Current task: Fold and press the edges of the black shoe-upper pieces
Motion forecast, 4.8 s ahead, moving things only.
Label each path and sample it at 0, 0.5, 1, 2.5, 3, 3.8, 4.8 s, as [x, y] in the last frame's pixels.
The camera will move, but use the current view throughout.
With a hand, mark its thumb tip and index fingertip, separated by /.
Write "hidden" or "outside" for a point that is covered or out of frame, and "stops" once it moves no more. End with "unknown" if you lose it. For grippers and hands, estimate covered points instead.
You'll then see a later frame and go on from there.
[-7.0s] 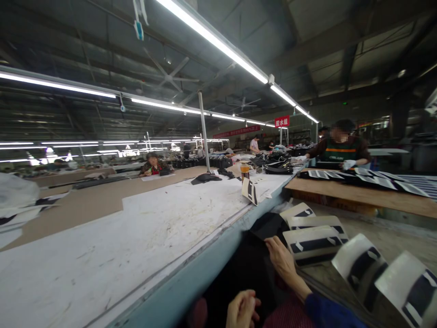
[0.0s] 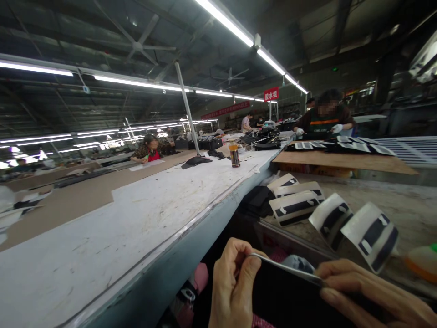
cream panel with black stripes: [287, 269] [291, 276] [291, 275] [290, 227] [271, 226] [304, 234] [308, 238]
black shoe-upper piece: [287, 299] [293, 304] [292, 303] [287, 253] [275, 262] [300, 277] [314, 280]
left hand: [253, 249]/[255, 262] [257, 257]/[254, 270] [260, 260]/[252, 252] [243, 251]/[251, 255] [237, 250]/[244, 260] [241, 264]/[248, 282] [266, 289]/[273, 269]

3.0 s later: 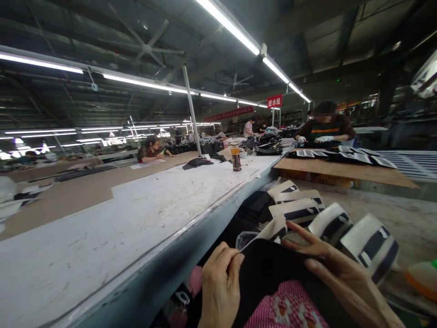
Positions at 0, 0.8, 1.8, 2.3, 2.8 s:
cream panel with black stripes: [272, 231] [305, 239] [309, 243] [316, 249] [329, 255]
black shoe-upper piece: [274, 267] [299, 283] [314, 286] [319, 289] [330, 296]
left hand: [237, 253]/[243, 263] [242, 266]/[248, 285] [266, 292]/[275, 272] [262, 276]/[273, 264] [274, 281]/[291, 281]
right hand: [304, 252]/[298, 252] [328, 249]/[330, 237] [339, 268]/[343, 236] [346, 263]/[355, 245] [350, 271]/[349, 247]

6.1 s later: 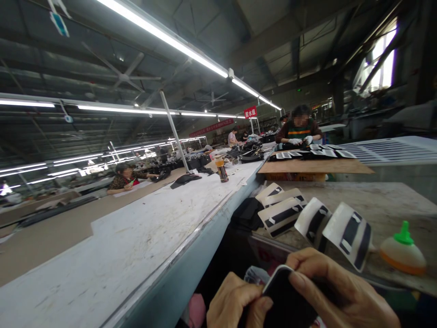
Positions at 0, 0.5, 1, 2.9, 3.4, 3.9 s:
cream panel with black stripes: [279, 272] [276, 272] [274, 272] hidden [253, 263] [251, 264]
black shoe-upper piece: [288, 301] [284, 301] [280, 302] [253, 278] [254, 288] [255, 291]

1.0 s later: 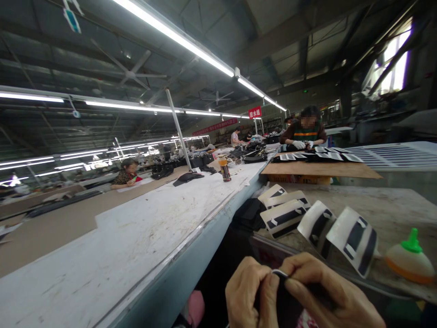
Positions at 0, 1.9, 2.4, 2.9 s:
cream panel with black stripes: [279, 272] hidden [257, 263] [255, 264]
black shoe-upper piece: [285, 302] [258, 277] [257, 288] [258, 291]
left hand: [266, 269]/[276, 290] [226, 275]/[240, 279] [205, 268]/[215, 271] [225, 260]/[234, 265]

